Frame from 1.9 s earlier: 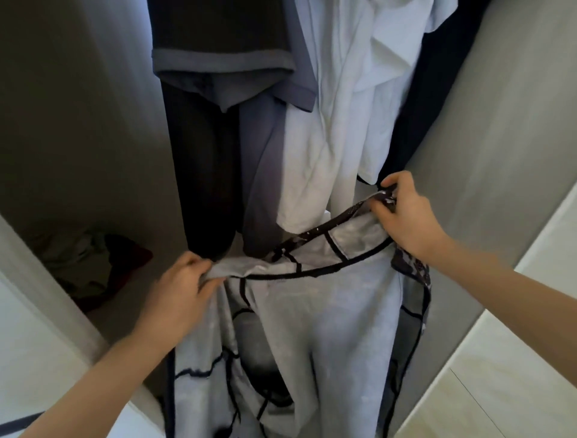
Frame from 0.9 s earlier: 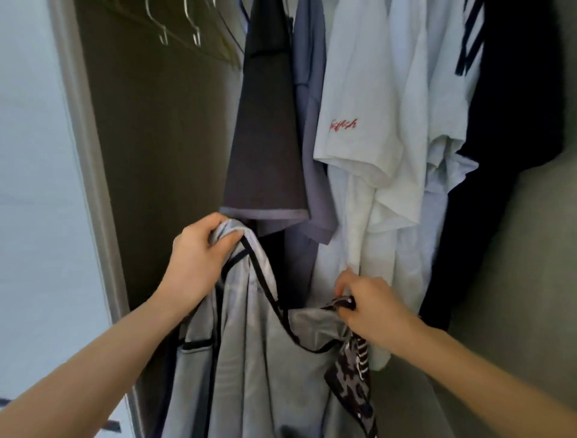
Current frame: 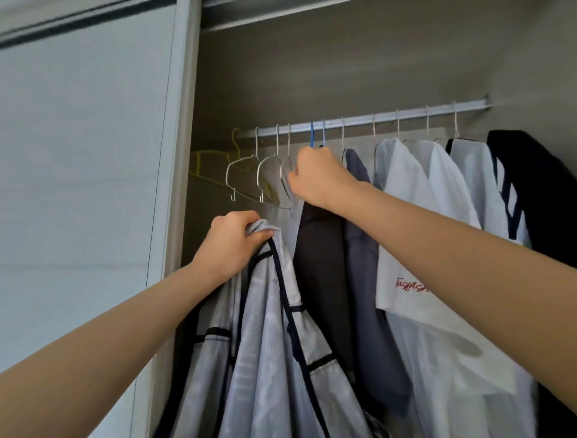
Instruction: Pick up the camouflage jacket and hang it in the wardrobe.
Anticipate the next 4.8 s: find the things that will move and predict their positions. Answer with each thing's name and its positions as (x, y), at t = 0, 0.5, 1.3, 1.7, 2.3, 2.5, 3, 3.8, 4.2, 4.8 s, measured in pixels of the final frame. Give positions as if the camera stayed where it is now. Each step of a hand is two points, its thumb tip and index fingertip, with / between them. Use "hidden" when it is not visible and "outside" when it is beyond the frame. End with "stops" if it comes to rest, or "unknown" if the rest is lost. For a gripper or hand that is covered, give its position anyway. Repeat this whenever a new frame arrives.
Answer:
camouflage jacket with gray lining: (261, 352) (261, 318) (249, 314) (247, 336) outside outside outside outside outside outside
blue clothes hanger: (312, 137) (306, 179) (311, 158) (295, 178) (371, 267) (432, 361) outside outside outside outside
left hand: (272, 229)/(262, 237) (271, 219)/(265, 224) (260, 221)/(251, 232) (259, 227)/(248, 236) (268, 268)/(253, 279) (271, 315)/(267, 322) (215, 435)/outside outside outside outside
right hand: (298, 171)/(306, 178) (296, 158)/(303, 159) (305, 138)/(304, 151) (289, 167)/(280, 172) (383, 275)/(392, 305) (449, 383)/(467, 426) outside outside outside outside

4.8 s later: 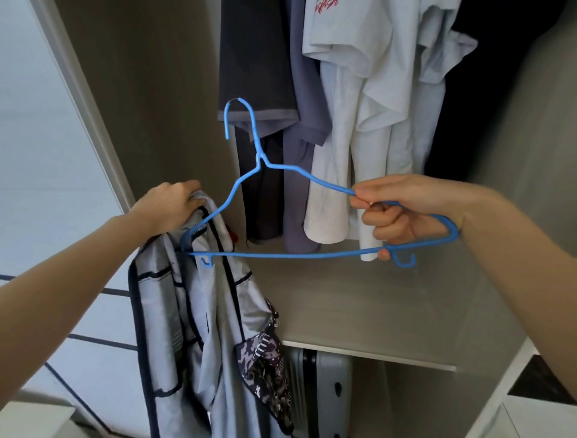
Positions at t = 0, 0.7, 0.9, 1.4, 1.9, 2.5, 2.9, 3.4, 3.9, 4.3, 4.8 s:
camouflage jacket with gray lining: (207, 325) (236, 320) (241, 328) (244, 326) (251, 331) (281, 331) (306, 306) (312, 306) (298, 316) (295, 311) (314, 310)
blue clothes hanger: (288, 208) (274, 236) (272, 241) (276, 244) (281, 239) (295, 267) (305, 229) (308, 216) (286, 226) (282, 215) (302, 221)
left hand: (202, 196)/(192, 202) (239, 195)/(243, 211) (249, 209)/(242, 221) (252, 212)/(256, 219) (255, 207)/(262, 214) (273, 246)/(271, 250) (282, 212)/(285, 203) (287, 199)/(300, 194) (261, 205)/(272, 211) (281, 217)/(292, 216) (243, 225)/(255, 201)
right hand: (351, 195)/(374, 207) (324, 248)/(338, 261) (323, 260)/(334, 272) (351, 316)/(343, 321) (310, 352)/(308, 356) (391, 251)/(388, 261) (408, 274)/(402, 266) (403, 276)/(402, 218) (380, 249)/(393, 265) (323, 245)/(307, 213) (346, 242)/(340, 250)

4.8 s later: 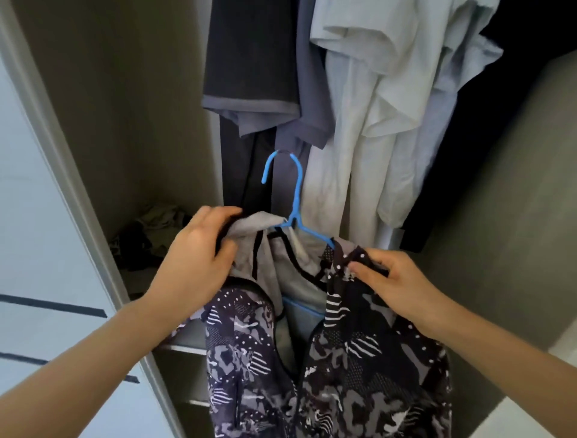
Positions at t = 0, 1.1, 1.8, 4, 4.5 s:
camouflage jacket with gray lining: (311, 343) (316, 320) (308, 254) (293, 42) (266, 12)
blue clothes hanger: (299, 235) (309, 192) (321, 101) outside outside
left hand: (228, 236)/(244, 208) (300, 274)/(291, 286) (243, 123)/(216, 146) outside outside
right hand: (348, 262)/(341, 271) (366, 219)/(376, 239) (424, 129)/(420, 135) outside outside

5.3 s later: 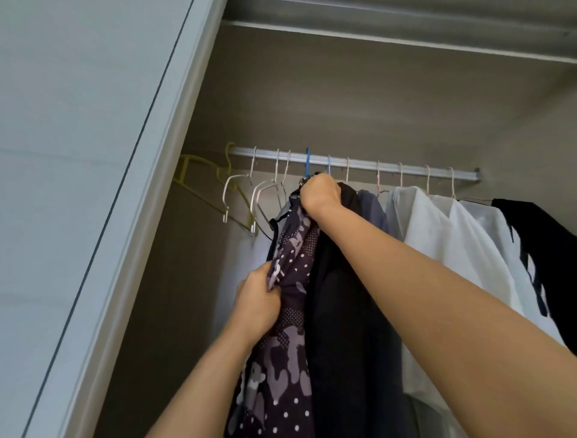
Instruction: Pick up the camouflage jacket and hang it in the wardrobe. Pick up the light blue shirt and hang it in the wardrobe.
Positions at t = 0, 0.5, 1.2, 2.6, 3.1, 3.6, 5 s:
camouflage jacket with gray lining: (284, 330) (274, 340) (271, 406) hidden hidden hidden hidden
left hand: (272, 288)/(289, 265) (274, 292)/(284, 291) (293, 317)/(272, 282) unknown
right hand: (312, 187)/(311, 190) (290, 205)/(302, 181) (293, 260)/(306, 222) unknown

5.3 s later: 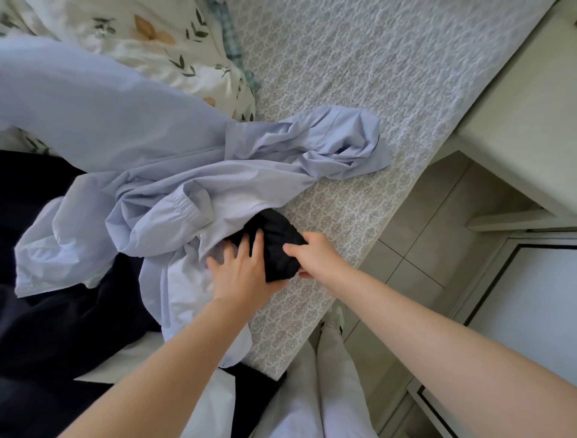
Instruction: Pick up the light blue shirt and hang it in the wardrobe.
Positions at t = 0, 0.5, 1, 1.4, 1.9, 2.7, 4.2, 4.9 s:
light blue shirt: (185, 185) (186, 183) (227, 201) (233, 197) (297, 243) hidden hidden hidden
black garment: (270, 244) (281, 253) (84, 323) (84, 323) (84, 323) (84, 323) hidden hidden
left hand: (289, 276)/(258, 230) (242, 233)/(259, 227) (309, 277)/(314, 287) (275, 218)/(279, 217) (304, 193)/(283, 168) unknown
right hand: (285, 245)/(285, 246) (305, 236)/(307, 234) (326, 198)/(326, 204) (384, 193)/(375, 167) outside unknown

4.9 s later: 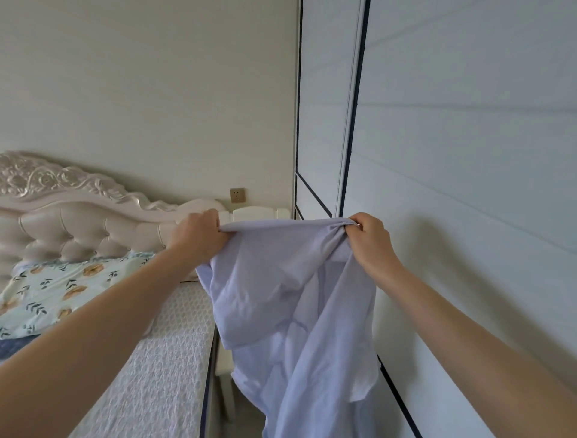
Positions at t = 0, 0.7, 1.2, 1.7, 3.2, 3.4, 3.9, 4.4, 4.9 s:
light blue shirt: (302, 321) (303, 312) (290, 277) (293, 270) (365, 333) (394, 360) outside hidden hidden
left hand: (227, 226)/(213, 233) (246, 183)/(245, 181) (307, 172)/(323, 136) (254, 174)/(271, 170) (340, 302)/(327, 298) (356, 305)/(360, 330) (407, 358)/(388, 404) outside/(480, 425) outside
right hand: (355, 226)/(346, 233) (355, 281)/(355, 287) (333, 226)/(336, 204) (366, 208)/(364, 215) (424, 165)/(424, 183) (497, 170)/(498, 193) unknown

